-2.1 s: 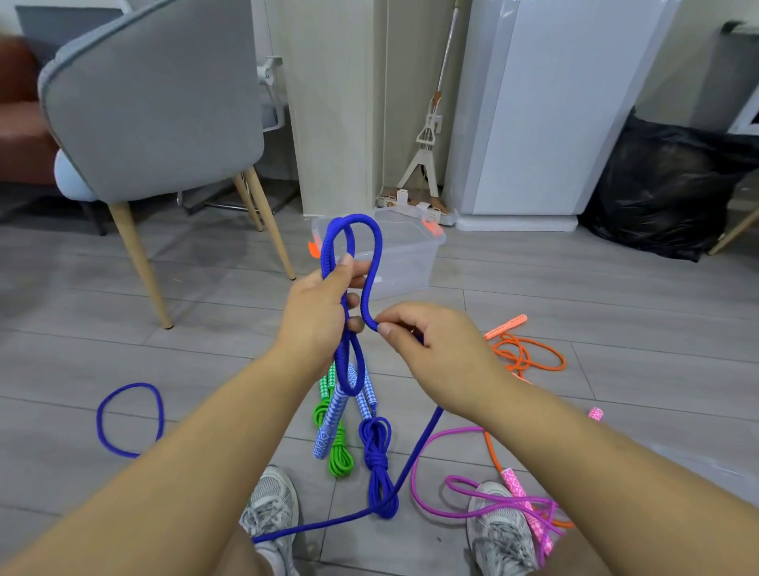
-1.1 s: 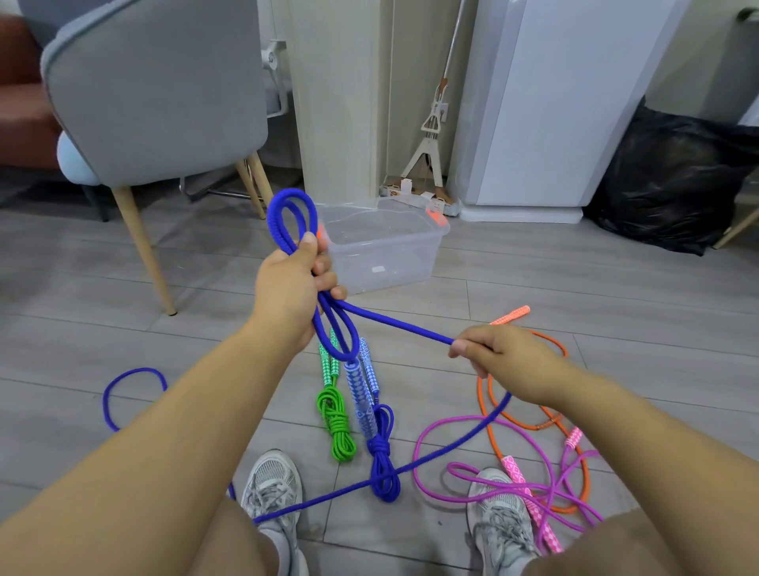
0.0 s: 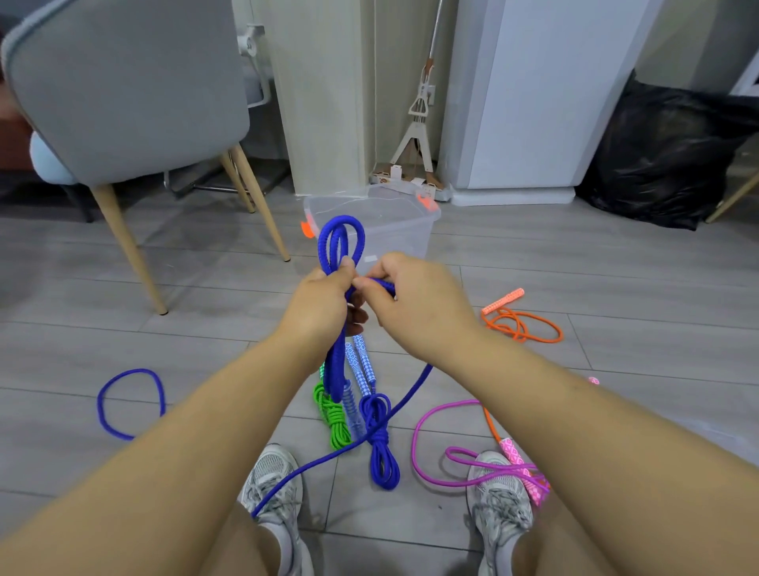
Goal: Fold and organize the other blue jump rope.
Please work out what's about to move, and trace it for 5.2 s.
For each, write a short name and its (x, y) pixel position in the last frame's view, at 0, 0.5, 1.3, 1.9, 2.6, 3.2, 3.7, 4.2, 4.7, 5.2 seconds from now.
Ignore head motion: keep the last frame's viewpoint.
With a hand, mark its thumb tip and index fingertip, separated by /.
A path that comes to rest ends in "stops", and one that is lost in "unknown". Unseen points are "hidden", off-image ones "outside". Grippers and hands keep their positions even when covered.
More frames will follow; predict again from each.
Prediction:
blue jump rope with patterned handles: (340, 306) (342, 307) (315, 294) (347, 287) (313, 284) (327, 302) (358, 306) (346, 303) (283, 288) (336, 288)
left hand: (350, 256)/(361, 282) (368, 251)/(356, 286) (340, 244)/(340, 271) (366, 243)/(375, 259) (312, 233)/(321, 258) (337, 258)/(341, 273) (360, 263)/(374, 295) (362, 251)/(365, 282) (318, 239)/(304, 261) (354, 247)/(362, 263)
right hand: (356, 271)/(363, 282) (377, 276)/(391, 286) (435, 261)/(429, 240) (375, 287)/(366, 291) (460, 332)/(454, 347) (416, 315)/(414, 326) (375, 272)/(373, 291) (389, 282)/(396, 289) (480, 290)/(461, 283) (403, 274)/(392, 265)

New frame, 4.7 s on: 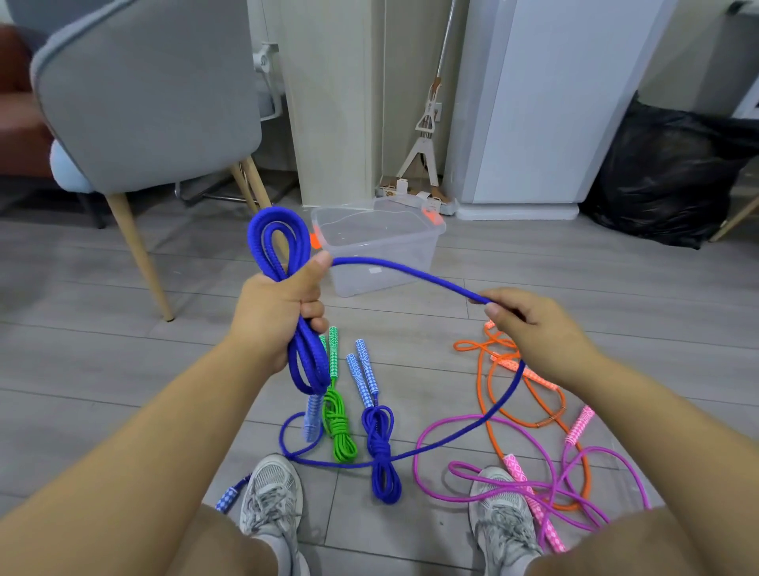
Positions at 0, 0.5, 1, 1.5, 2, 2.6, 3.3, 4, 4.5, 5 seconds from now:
blue jump rope with patterned handles: (294, 299) (346, 301) (358, 302) (322, 291) (317, 297) (363, 317) (312, 304) (355, 304) (366, 302) (340, 301)
left hand: (329, 253)/(315, 273) (364, 261)/(372, 277) (376, 264)/(374, 288) (326, 250)/(335, 271) (329, 260)/(334, 283) (367, 275)/(377, 308) (326, 252)/(330, 280) (380, 269)/(365, 292) (392, 271)/(386, 300) (357, 267)/(372, 289)
right hand: (485, 305)/(467, 298) (411, 288)/(400, 279) (387, 301)/(372, 299) (441, 340)/(432, 354) (440, 334)/(443, 340) (373, 290)/(382, 305) (442, 312)/(453, 325) (417, 281)/(401, 276) (387, 294)/(390, 319) (426, 334)/(421, 346)

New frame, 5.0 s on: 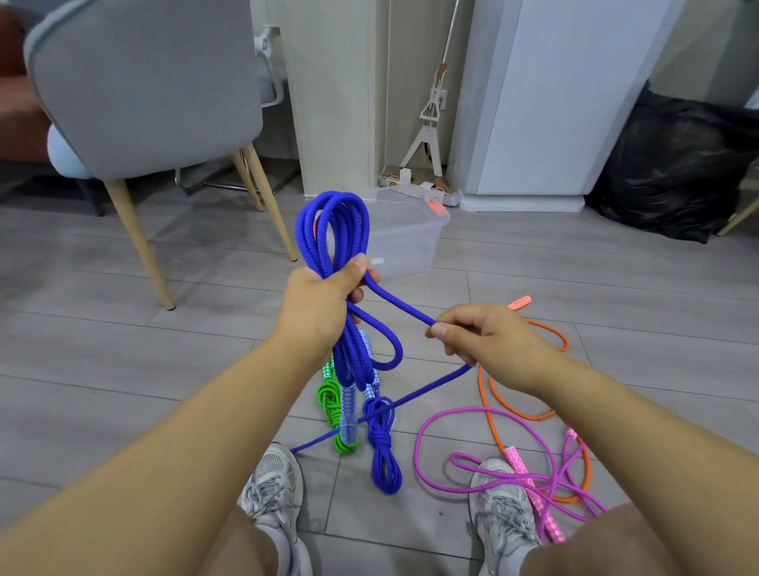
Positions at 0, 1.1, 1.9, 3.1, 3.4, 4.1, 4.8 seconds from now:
blue jump rope with patterned handles: (344, 291) (357, 293) (385, 311) (401, 345) (375, 309) (351, 305) (381, 351)
left hand: (362, 257)/(377, 279) (379, 258)/(372, 283) (423, 314)/(419, 311) (404, 366)/(406, 348) (404, 317)/(395, 275) (402, 297)/(361, 287) (423, 378)/(405, 339)
right hand: (431, 326)/(426, 338) (446, 294)/(442, 311) (405, 279)/(397, 297) (415, 286)/(429, 284) (398, 321)/(412, 341) (412, 348)/(400, 353) (401, 299)/(388, 301)

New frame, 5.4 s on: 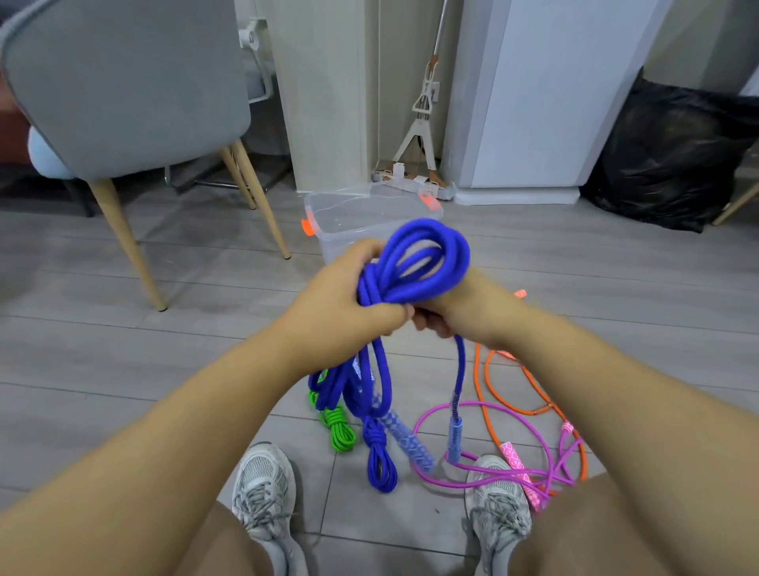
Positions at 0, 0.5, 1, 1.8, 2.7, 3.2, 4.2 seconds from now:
blue jump rope with patterned handles: (374, 303) (342, 295) (352, 343) (344, 294) (371, 366) (343, 299) (344, 322)
left hand: (414, 311)/(410, 260) (362, 269)/(344, 278) (404, 316)/(367, 334) (372, 272)/(359, 265) (404, 383)/(369, 365) (378, 272)/(366, 258) (378, 301)/(359, 306)
right hand: (407, 304)/(414, 321) (378, 323)/(371, 349) (398, 285)/(397, 297) (376, 316)/(369, 338) (371, 312)/(384, 307) (381, 285)/(367, 308) (382, 324)/(368, 322)

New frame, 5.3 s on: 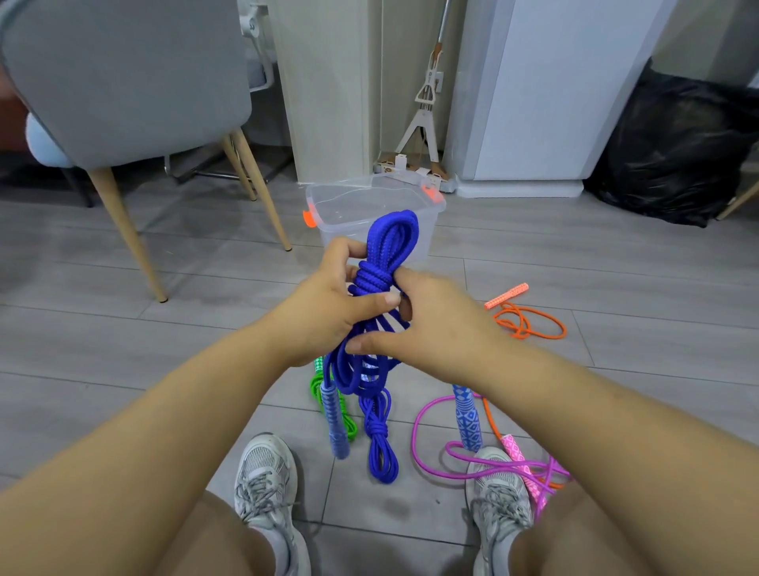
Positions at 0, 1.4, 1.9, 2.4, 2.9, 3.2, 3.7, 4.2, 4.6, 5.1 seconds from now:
blue jump rope with patterned handles: (372, 299) (387, 297) (382, 295) (370, 278) (371, 270) (379, 257) (382, 243) (381, 224) (381, 216) (382, 211)
left hand: (397, 294)/(384, 257) (394, 311)/(403, 282) (404, 308)/(393, 285) (385, 288)/(382, 262) (387, 277)/(387, 258) (394, 277)/(398, 253) (398, 262)/(399, 243) (393, 245)/(346, 269) (385, 233)/(349, 261) (385, 220)/(356, 260)
right hand: (343, 344)/(372, 304) (373, 340)/(382, 303) (376, 331)/(385, 305) (431, 321)/(457, 329) (454, 265)/(463, 282) (470, 251)/(457, 243) (467, 227)/(473, 213) (457, 215)/(469, 205) (457, 201)/(470, 196) (451, 201)/(469, 191)

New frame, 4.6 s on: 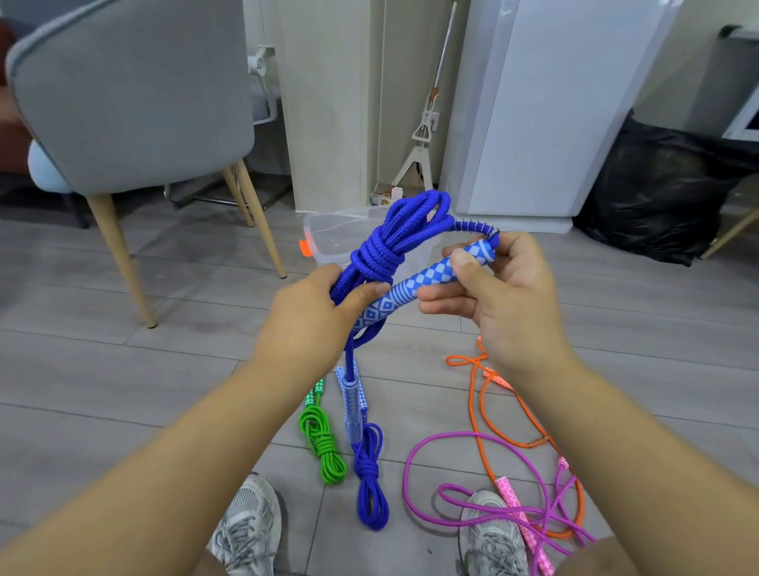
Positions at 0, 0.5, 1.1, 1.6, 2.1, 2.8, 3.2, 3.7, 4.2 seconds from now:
blue jump rope with patterned handles: (379, 261) (380, 255) (387, 259) (411, 300) (425, 313) (409, 378) (409, 377) (417, 389) (427, 382)
left hand: (383, 277)/(346, 302) (383, 264)/(352, 301) (383, 283)/(367, 296) (398, 322)/(367, 324) (378, 340)/(348, 335) (344, 360)/(342, 353) (358, 369)/(324, 378) (351, 377)/(329, 382) (352, 376)/(325, 392)
right hand: (454, 250)/(467, 246) (449, 249)/(466, 241) (422, 282)/(430, 267) (436, 250)/(443, 261) (467, 284)/(462, 282) (448, 378)/(427, 358) (445, 368)/(447, 355) (464, 373)/(466, 368) (483, 366)/(481, 360)

